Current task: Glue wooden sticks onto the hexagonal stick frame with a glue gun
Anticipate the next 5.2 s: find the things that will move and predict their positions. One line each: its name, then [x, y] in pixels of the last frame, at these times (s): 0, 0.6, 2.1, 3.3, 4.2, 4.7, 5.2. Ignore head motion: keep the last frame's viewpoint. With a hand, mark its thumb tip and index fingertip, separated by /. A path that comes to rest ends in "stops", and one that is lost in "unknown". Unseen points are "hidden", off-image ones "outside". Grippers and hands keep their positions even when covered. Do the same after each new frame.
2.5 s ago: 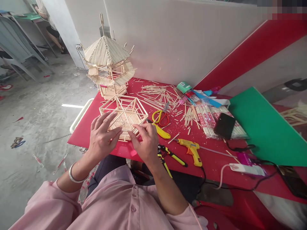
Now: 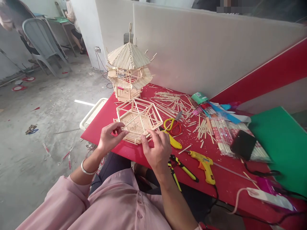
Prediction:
thin wooden stick: hidden hidden hidden hidden [148, 139] [142, 136] [150, 139]
left hand: [128, 131]/[124, 128] [107, 122]/[108, 116] [153, 162]/[156, 162] [164, 153]/[167, 151] [140, 144]/[138, 143] [133, 138]/[132, 134] [134, 140]/[137, 138]
right hand: [143, 135]/[146, 130] [149, 142]/[154, 133] [175, 152]/[172, 150] [197, 120]/[201, 121] [160, 138]/[157, 136] [155, 136]/[152, 134] [166, 137]/[164, 136]

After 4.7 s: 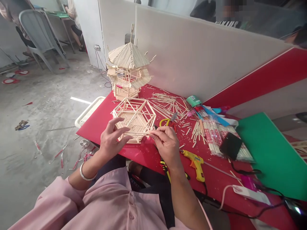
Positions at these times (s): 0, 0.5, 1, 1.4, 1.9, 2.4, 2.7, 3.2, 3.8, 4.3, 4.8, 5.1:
thin wooden stick: [139, 134] [147, 136] [165, 138] [145, 136] [143, 134] [143, 136] [145, 137] [146, 137] [147, 146] [151, 151] [146, 157] [148, 153]
left hand: [131, 135]/[129, 131] [132, 137]/[134, 134] [155, 148]/[154, 151] [138, 134]/[140, 145] [136, 132]/[138, 138] [138, 133]/[138, 143] [135, 135]/[135, 145] [137, 136]/[137, 146] [141, 141]/[142, 150] [152, 156]/[145, 164] [152, 154]/[147, 161] [142, 144]/[143, 149]
right hand: [151, 134]/[149, 132] [162, 135]/[160, 134] [179, 142]/[176, 143] [155, 136]/[153, 135] [152, 135]/[150, 134] [151, 137]/[150, 136] [153, 140]/[155, 132] [155, 138]/[154, 139] [153, 148]/[151, 149] [156, 147]/[153, 145] [155, 149]/[152, 152] [148, 157]/[149, 152]

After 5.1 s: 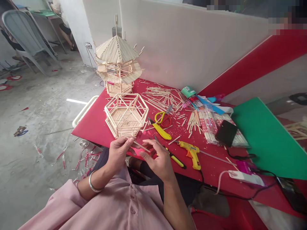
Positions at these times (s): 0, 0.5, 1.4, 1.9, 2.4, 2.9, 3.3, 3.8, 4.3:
thin wooden stick: [141, 146] [131, 129] [130, 128] [142, 133] [140, 135] [140, 134] [140, 135] [146, 132] [161, 126]
left hand: [134, 138]/[136, 143] [122, 134]/[120, 133] [121, 128]/[118, 124] [111, 130]/[110, 125] [110, 130]/[111, 131] [110, 130]/[111, 130] [110, 131]/[111, 130] [108, 129]/[110, 129] [105, 124]/[107, 123]
right hand: [141, 150]/[142, 145] [144, 130]/[142, 130] [140, 129]/[139, 127] [144, 133]/[142, 131] [143, 135]/[141, 133] [142, 135]/[140, 134] [141, 135]/[140, 133] [151, 133]/[150, 131] [168, 128]/[168, 132]

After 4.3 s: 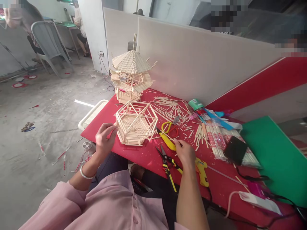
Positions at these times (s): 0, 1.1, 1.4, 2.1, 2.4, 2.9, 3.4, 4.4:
thin wooden stick: [168, 136] [166, 142] [132, 151] [134, 148] stops
left hand: [116, 129]/[118, 128] [116, 136]/[118, 135] [118, 135]/[119, 134] [118, 138]/[120, 136] [120, 138]/[120, 139] [121, 139]/[122, 140] stops
right hand: [175, 139]/[175, 143] [167, 151]/[166, 149] [140, 156]/[137, 153] [138, 151]/[137, 150] stops

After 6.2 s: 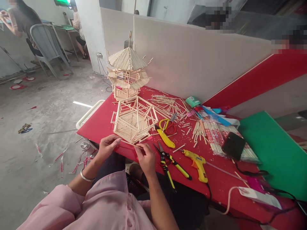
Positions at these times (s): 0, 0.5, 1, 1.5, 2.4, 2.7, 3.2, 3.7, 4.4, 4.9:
thin wooden stick: [130, 144] [141, 146] [145, 151] [141, 148] [136, 149] stops
thin wooden stick: hidden hidden hidden hidden hidden hidden hidden hidden [131, 129] [125, 123]
left hand: [120, 140]/[119, 143] [130, 146]/[133, 146] [131, 131]/[134, 130] [134, 125]/[140, 130] [128, 121]/[133, 127] [129, 121]/[131, 128] [125, 119]/[123, 126] [126, 119]/[126, 126] [126, 123]/[126, 129] [115, 111]/[112, 113]
right hand: [136, 146]/[136, 146] [154, 145]/[151, 144] [159, 142]/[157, 142] [151, 137]/[150, 137] [138, 134]/[138, 127] [137, 130]/[135, 126] [140, 128]/[138, 126] [137, 127]/[135, 130] [136, 131]/[135, 135] [137, 132]/[137, 128]

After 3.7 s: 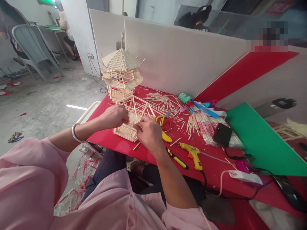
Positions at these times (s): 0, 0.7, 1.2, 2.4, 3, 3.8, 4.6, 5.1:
hexagonal stick frame: [134, 118] [134, 117] [134, 118] [130, 116] stops
thin wooden stick: hidden [130, 127] [124, 123] [107, 119] [111, 136] [110, 130] [112, 134] [111, 134]
yellow glue gun: [193, 153] [193, 153] [193, 153] [193, 153] [193, 153] [193, 153] [193, 151] [199, 150]
left hand: [125, 118]/[125, 125] [126, 123]/[125, 128] [114, 112]/[111, 114] [98, 115]/[100, 118] [116, 137]/[109, 137] [111, 132]/[109, 130] [115, 129]/[114, 129] [115, 130]/[115, 132]
right hand: [136, 125]/[134, 128] [135, 129]/[135, 133] [137, 130]/[136, 126] [126, 129]/[126, 123] [118, 130]/[118, 123] [162, 168]/[173, 153] [192, 156]/[193, 151] [189, 158]/[195, 157]

